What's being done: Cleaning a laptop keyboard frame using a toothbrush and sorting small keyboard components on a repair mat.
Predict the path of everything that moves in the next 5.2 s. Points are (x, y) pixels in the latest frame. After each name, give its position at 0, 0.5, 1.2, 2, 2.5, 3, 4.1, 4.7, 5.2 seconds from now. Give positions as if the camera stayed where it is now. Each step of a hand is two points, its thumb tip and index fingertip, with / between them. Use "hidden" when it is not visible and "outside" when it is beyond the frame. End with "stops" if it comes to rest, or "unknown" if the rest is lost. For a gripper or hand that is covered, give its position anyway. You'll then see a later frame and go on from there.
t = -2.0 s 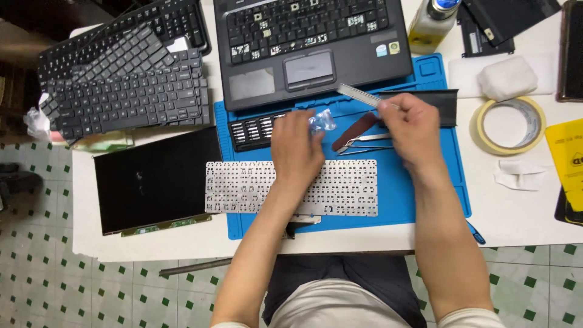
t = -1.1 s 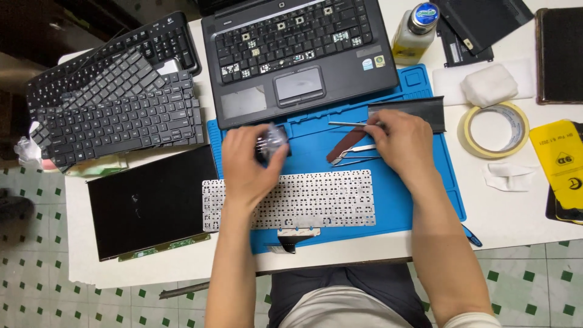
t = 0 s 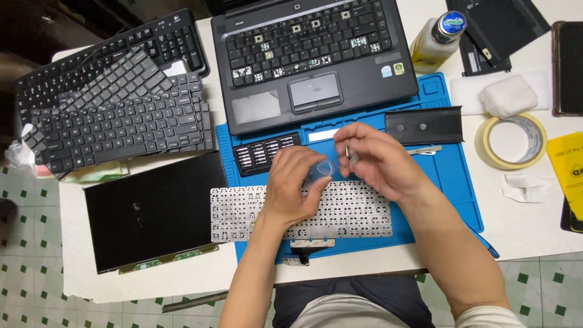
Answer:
small clear plastic bag: (322, 171) (339, 158) (339, 150) (351, 164) (361, 166) (332, 160) (336, 149) (322, 117) (324, 123)
black rectangular case: (424, 126) (424, 126) (424, 126) (424, 126) (424, 126) (424, 126) (424, 126) (422, 125) (426, 108)
small silver keycaps: (352, 156) (357, 143) hidden hidden hidden hidden hidden hidden hidden
left hand: (333, 176)/(327, 159) (349, 160)/(336, 145) (348, 153)/(336, 139) (366, 165)/(359, 148) (376, 167)/(367, 151) (353, 160)/(329, 144) (341, 128)/(336, 137) (312, 117)/(316, 109) (278, 180)/(283, 170)
right hand: (353, 141)/(337, 134) (358, 132)/(349, 118) (349, 146)/(341, 113) (359, 128)/(344, 105) (416, 126)/(355, 102) (353, 163)/(345, 137) (370, 126)/(367, 124) (411, 124)/(408, 105) (424, 93)/(422, 91)

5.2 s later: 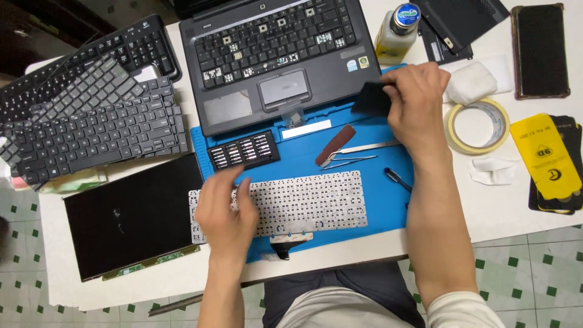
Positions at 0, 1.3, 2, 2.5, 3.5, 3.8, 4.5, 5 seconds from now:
blue and white toothbrush: (414, 193) hidden hidden (429, 209) (434, 224) (372, 150) (349, 120) (364, 134)
small clear plastic bag: (294, 118) (294, 118) (294, 118) (294, 118) (294, 118) (294, 118) (316, 130) (311, 154)
maroon flat pry tool: (335, 145) (255, 177) (239, 208) (314, 161) stops
black rectangular case: (387, 100) (387, 136) stops
silver curved tweezers: (360, 149) (337, 150) (314, 149) (323, 142) stops
black tweezers: (350, 160) (337, 165) (323, 148) (313, 136) stops
left hand: (244, 177)/(246, 168) (240, 191)/(239, 190) (225, 223)/(227, 219) (290, 161)/(293, 159) (199, 242)/(200, 237) (263, 155)/(259, 142) (309, 134)/(309, 128) (310, 152)/(300, 158)
right hand: (383, 85)/(380, 84) (336, 144)/(345, 144) (324, 148)/(326, 154) (405, 193)/(414, 184) (407, 210)/(413, 205) (352, 141)/(356, 136) (321, 133)/(318, 119) (337, 153)/(328, 139)

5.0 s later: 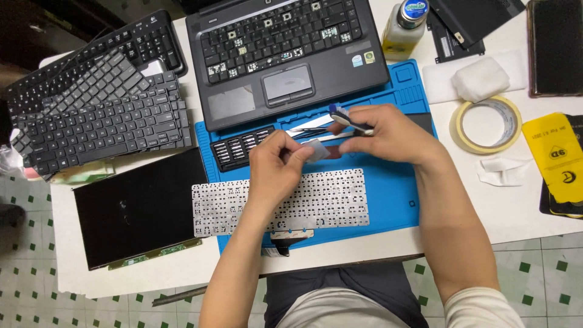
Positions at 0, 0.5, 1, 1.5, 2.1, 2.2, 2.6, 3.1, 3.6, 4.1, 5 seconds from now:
blue and white toothbrush: (366, 129) (415, 143) (448, 213) (441, 216) (439, 220) (439, 220) (434, 216) (436, 235) (431, 233) (459, 220) (414, 226)
small clear plastic bag: (315, 150) (349, 157) (307, 172) (295, 188) (293, 194) (292, 194) (283, 196) (281, 205) (289, 212) (295, 214) (358, 206)
left hand: (313, 148)/(303, 154) (334, 157)/(339, 158) (287, 179)/(292, 182) (280, 197)/(281, 199) (277, 205)/(278, 207) (277, 205)/(277, 207) (267, 208)/(268, 209) (265, 216)/(265, 217) (274, 224)/(274, 224) (281, 225)/(281, 228) (346, 212)/(347, 215)
right hand: (341, 149)/(333, 135) (387, 153)/(389, 152) (424, 210)/(417, 203) (419, 218)/(415, 203) (419, 218)/(417, 205) (419, 218)/(419, 207) (417, 218)/(416, 209) (415, 232)/(404, 213) (413, 231)/(402, 212) (426, 228)/(438, 208) (380, 216)/(375, 205)

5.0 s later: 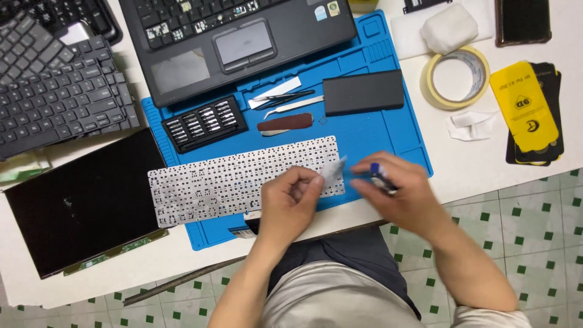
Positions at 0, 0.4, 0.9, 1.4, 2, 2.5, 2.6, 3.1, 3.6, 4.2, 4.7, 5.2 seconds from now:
blue and white toothbrush: (390, 187) (374, 189) (374, 190) (372, 182) (384, 179) (365, 157) (372, 143) (347, 119) (349, 125) (335, 131) (315, 166) (391, 149)
small clear plastic bag: (332, 172) (329, 180) (329, 184) (334, 176) (349, 187) (335, 180) (316, 170) (265, 148) (258, 157) (243, 151) (262, 156) (260, 155)
left hand: (320, 180)/(321, 183) (328, 177)/(328, 179) (334, 182)/(336, 188) (339, 186)/(334, 199) (365, 203)/(358, 165) (343, 194)/(341, 164) (323, 184)/(321, 157) (280, 158)/(280, 135) (271, 173)/(276, 144) (254, 166)/(261, 136) (276, 168)/(281, 141) (270, 169)/(279, 139)
right hand: (355, 180)/(350, 169) (336, 182)/(330, 174) (340, 188)/(335, 179) (346, 178)/(357, 193) (357, 183)/(357, 190) (331, 173)/(342, 174) (334, 153)/(340, 152) (333, 121)/(322, 115) (335, 131)/(331, 124) (330, 130)/(308, 113) (275, 153)/(262, 142) (376, 151)/(356, 132)

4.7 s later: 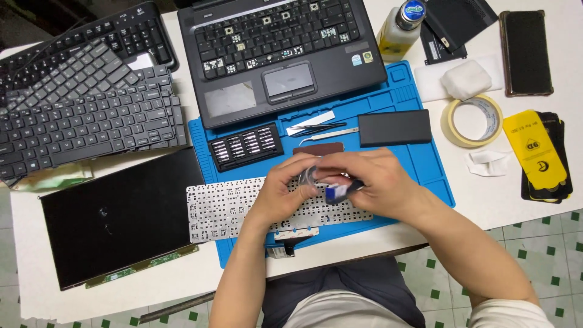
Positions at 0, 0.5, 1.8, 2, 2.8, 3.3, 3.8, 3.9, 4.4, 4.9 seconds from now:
blue and white toothbrush: (364, 187) (426, 178) (424, 211) (411, 209) (406, 209) (372, 205) (355, 202) (351, 200) (355, 216) (356, 160)
small clear plastic bag: (308, 177) (308, 175) (309, 173) (310, 173) (314, 176) (320, 190) (309, 195) (305, 198) (315, 180) (324, 164)
left hand: (322, 189)/(325, 164) (319, 188)/(324, 163) (319, 189)/(322, 163) (320, 188)/(323, 162) (323, 191)/(327, 166) (330, 203)/(337, 178) (327, 205)/(338, 184) (328, 207)/(339, 189) (314, 208)/(319, 212) (255, 206)/(269, 199)
right hand: (326, 174)/(318, 163) (410, 179)/(394, 161) (415, 214)/(420, 198) (413, 215)/(417, 199) (406, 217)/(408, 201) (347, 192)/(340, 185) (343, 193)/(327, 191) (343, 194)/(331, 195) (336, 208)/(328, 208) (343, 161)/(337, 167)

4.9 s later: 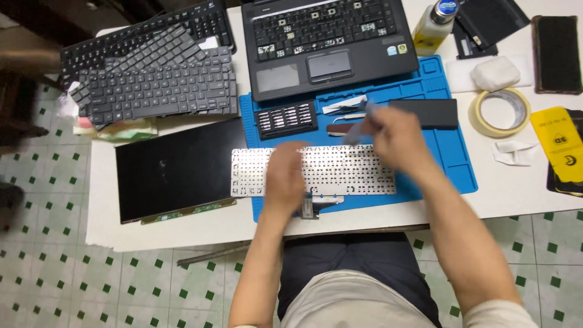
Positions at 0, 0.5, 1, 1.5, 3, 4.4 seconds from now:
silver laptop keyboard: (312, 170) (313, 168) (313, 168) (323, 101) (351, 230) (349, 208)
blue and white toothbrush: (384, 128) (404, 142) (388, 206) (420, 155) (426, 217) (426, 186)
small clear plastic bag: (355, 130) (366, 107) (366, 107) (366, 107) (366, 107) hidden
left hand: (294, 154)/(306, 152) (247, 180)/(231, 174) (243, 175)/(220, 165) (268, 171)/(241, 135) (337, 253)/(344, 201) (330, 219)/(340, 176)
right hand: (372, 129)/(367, 132) (393, 139)/(398, 143) (372, 209)/(362, 183) (387, 176)/(387, 187) (439, 223)/(431, 219) (442, 189)/(427, 185)

